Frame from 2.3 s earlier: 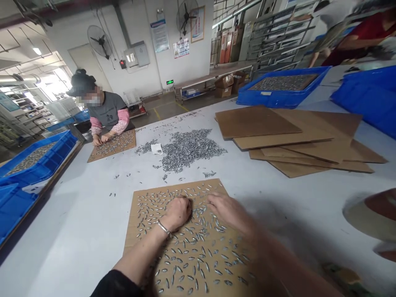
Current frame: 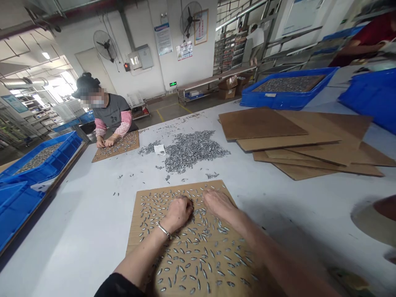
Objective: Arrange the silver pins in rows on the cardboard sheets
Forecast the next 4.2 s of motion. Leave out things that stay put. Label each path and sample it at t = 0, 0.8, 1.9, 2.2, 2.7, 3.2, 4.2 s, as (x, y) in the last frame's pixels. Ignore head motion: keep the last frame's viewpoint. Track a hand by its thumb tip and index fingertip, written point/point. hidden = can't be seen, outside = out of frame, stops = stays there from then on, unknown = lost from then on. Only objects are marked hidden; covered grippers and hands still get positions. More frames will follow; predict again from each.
left hand: (188, 207)/(191, 210) (191, 207)/(194, 209) (188, 211)/(191, 214) (189, 211)/(192, 212) (188, 212)/(192, 219) (185, 208)/(188, 214) (188, 206)/(190, 212)
right hand: (208, 198)/(205, 200) (209, 210)/(208, 215) (215, 218)/(210, 222) (202, 215)/(203, 217) (227, 203)/(226, 210) (230, 203)/(232, 212) (226, 201)/(225, 206)

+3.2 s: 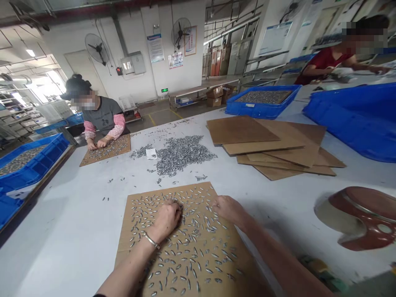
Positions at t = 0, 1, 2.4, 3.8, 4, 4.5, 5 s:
left hand: (176, 210)/(179, 217) (179, 208)/(181, 214) (192, 202)/(194, 205) (183, 206)/(185, 211) (179, 205)/(181, 211) (181, 211)/(183, 217) (178, 211)/(179, 218)
right hand: (218, 204)/(220, 212) (214, 202)/(213, 207) (212, 203)/(210, 206) (210, 191)/(208, 195) (223, 201)/(220, 206) (221, 204)/(219, 207) (215, 189)/(212, 192)

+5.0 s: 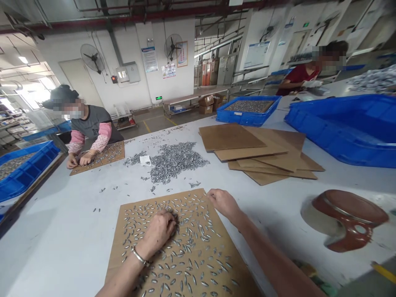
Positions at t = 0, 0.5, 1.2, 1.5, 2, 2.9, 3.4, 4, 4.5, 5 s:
small silver pin: (207, 195) (197, 188) hidden hidden hidden hidden hidden hidden hidden hidden
left hand: (172, 221)/(173, 229) (171, 221)/(173, 227) (182, 218)/(184, 224) (194, 218)/(195, 223) (190, 218)/(192, 223) (180, 221)/(182, 227) (179, 221)/(180, 227) (177, 225)/(178, 232) (176, 234)/(178, 239) (169, 257)/(172, 262)
right hand: (209, 197)/(207, 199) (200, 191)/(199, 195) (215, 218)/(212, 222) (217, 218)/(214, 220) (217, 219)/(214, 223) (206, 218)/(207, 224) (218, 223)/(217, 230) (219, 223)/(216, 227) (211, 233)/(209, 240) (225, 230)/(224, 236)

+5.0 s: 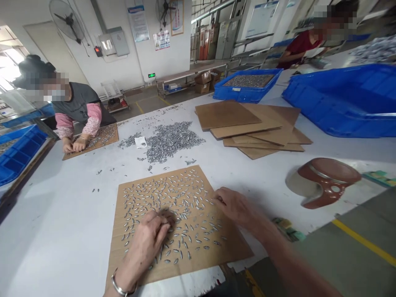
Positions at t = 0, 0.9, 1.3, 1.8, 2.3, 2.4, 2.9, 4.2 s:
small silver pin: hidden hidden hidden hidden (205, 223) (209, 231) (232, 230) hidden
left hand: (167, 224)/(170, 228) (157, 239)/(162, 241) (154, 241)/(159, 245) (150, 244)/(154, 245) (149, 247)/(153, 247) (149, 247)/(152, 246) (159, 245)/(162, 247) (161, 224)/(163, 231)
right hand: (217, 199)/(215, 204) (202, 208)/(200, 212) (197, 208)/(198, 215) (199, 213)/(200, 219) (208, 223)/(205, 225) (213, 232)/(209, 235) (238, 232)/(232, 231) (194, 211)/(193, 218)

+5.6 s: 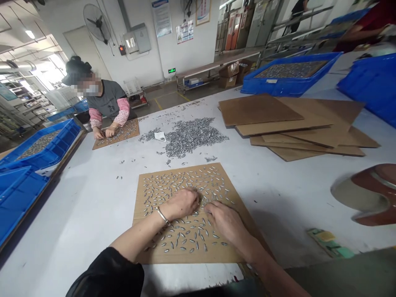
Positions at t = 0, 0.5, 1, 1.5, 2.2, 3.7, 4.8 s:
left hand: (196, 202)/(196, 207) (174, 202)/(177, 207) (188, 208)/(190, 211) (189, 207)/(191, 208) (190, 217)/(190, 224) (155, 214)/(158, 220) (185, 207)/(184, 212)
right hand: (212, 212)/(208, 216) (205, 210)/(202, 216) (203, 208)/(203, 215) (203, 210)/(200, 215) (211, 214)/(207, 215) (184, 215)/(182, 222) (200, 205)/(199, 210)

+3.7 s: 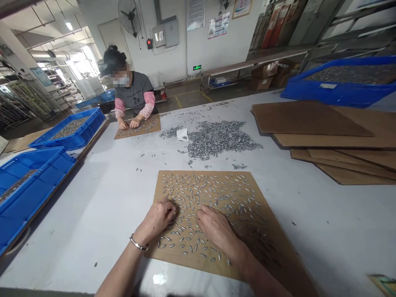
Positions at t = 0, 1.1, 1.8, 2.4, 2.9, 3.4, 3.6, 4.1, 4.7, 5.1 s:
left hand: (174, 210)/(176, 217) (204, 210)/(203, 214) (179, 202)/(182, 206) (184, 197)/(188, 201) (194, 199)/(194, 201) (193, 198)/(194, 200) (198, 199)/(199, 204) (207, 207)/(206, 211) (192, 194)/(192, 200) (166, 211)/(167, 217)
right hand: (203, 218)/(199, 224) (222, 211)/(219, 216) (210, 209)/(209, 214) (238, 206)/(236, 212) (234, 217)/(233, 223) (239, 226)/(239, 234) (246, 230)/(243, 237) (247, 236)/(244, 242) (244, 230)/(240, 236) (210, 210)/(210, 217)

